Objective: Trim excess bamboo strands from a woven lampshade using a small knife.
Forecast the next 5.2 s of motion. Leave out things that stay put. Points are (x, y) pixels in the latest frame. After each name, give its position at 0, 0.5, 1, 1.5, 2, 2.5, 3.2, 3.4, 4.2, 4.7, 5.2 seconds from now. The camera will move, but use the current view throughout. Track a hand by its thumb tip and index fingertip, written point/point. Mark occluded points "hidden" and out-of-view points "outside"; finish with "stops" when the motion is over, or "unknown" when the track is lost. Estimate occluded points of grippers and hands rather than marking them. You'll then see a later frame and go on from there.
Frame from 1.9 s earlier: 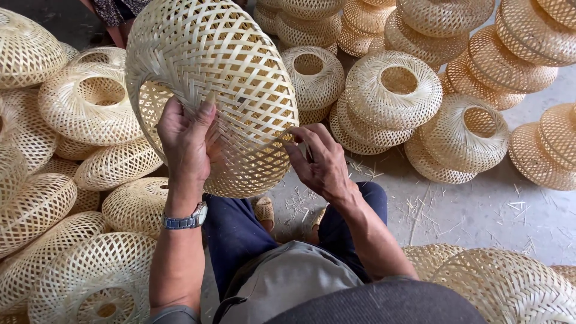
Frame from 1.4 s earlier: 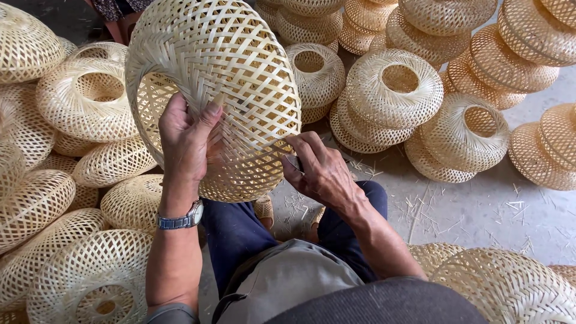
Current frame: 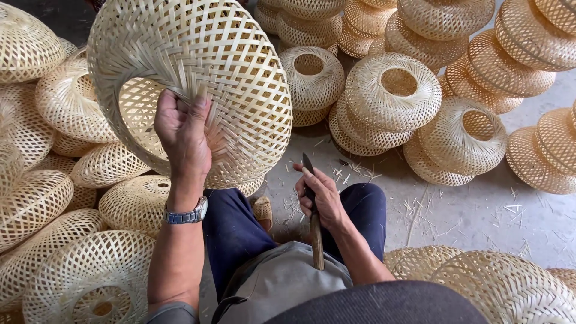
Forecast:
woven bamboo lampshade: (190, 88) (172, 92) (151, 92) (149, 98) (156, 99) (165, 100) (173, 102) (175, 102) (193, 80) (213, 69) (228, 91)
small knife with wooden handle: (314, 214) (309, 202) (302, 188) (292, 179) (289, 177) (292, 175) (291, 175) (291, 176) (318, 165) (312, 161) (311, 178)
left hand: (200, 94)/(196, 93) (206, 99)/(191, 85) (210, 100)/(197, 97) (208, 103)/(194, 98) (205, 105)/(193, 101) (211, 105)/(200, 101) (213, 105)/(202, 99) (210, 106)/(201, 99) (213, 120)/(201, 104) (219, 120)/(215, 108) (198, 108)/(201, 114)
right hand: (308, 171)/(295, 167) (291, 170)/(291, 149) (267, 170)/(271, 142) (249, 167)/(243, 132) (256, 167)/(243, 139) (251, 169)/(241, 135) (249, 170)/(240, 134) (253, 170)/(241, 137) (286, 141)/(304, 106) (280, 155)/(306, 103) (296, 153)/(311, 116)

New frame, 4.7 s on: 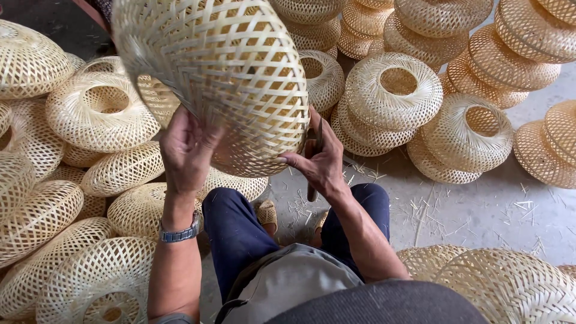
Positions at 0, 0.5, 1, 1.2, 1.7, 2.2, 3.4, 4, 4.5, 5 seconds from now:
woven bamboo lampshade: (212, 76) (227, 97) (200, 96) (201, 100) (219, 117) (220, 106) (234, 119) (232, 116) (228, 115) (196, 80)
small knife with wooden handle: (312, 162) (312, 180) (311, 174) (310, 173) (324, 178) (329, 186) (329, 176) (330, 178) (325, 180) (318, 208)
left hand: (218, 126)/(214, 114) (198, 115)/(202, 121) (197, 125)/(193, 120) (196, 126)/(193, 120) (185, 120)/(191, 117) (173, 121)/(185, 124) (182, 119)/(193, 119) (180, 115)/(192, 116) (181, 117)/(193, 123) (151, 114)/(172, 115)
right hand: (280, 158)/(305, 105) (296, 155)/(309, 118) (283, 155)/(294, 113) (281, 154)/(283, 118) (297, 160)/(294, 136) (306, 161)/(314, 131) (287, 172)/(274, 148) (285, 172)/(285, 129) (283, 173)/(273, 140) (305, 165)/(295, 145)

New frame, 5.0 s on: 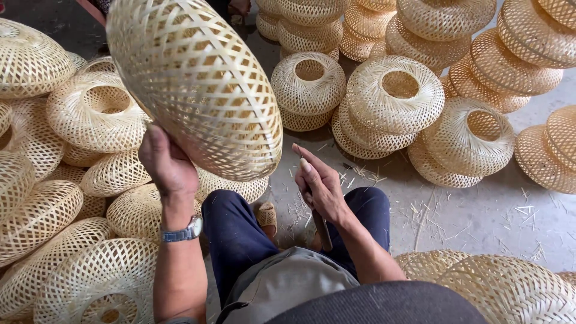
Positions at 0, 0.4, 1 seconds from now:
woven bamboo lampshade: (195, 81) (205, 97) (185, 78)
small knife with wooden handle: (318, 209) (316, 214) (315, 195)
left hand: (150, 115)/(171, 116) (175, 103)/(181, 110) (189, 117)/(190, 121)
right hand: (304, 165)/(295, 145) (306, 169)/(294, 159) (290, 159)/(290, 135)

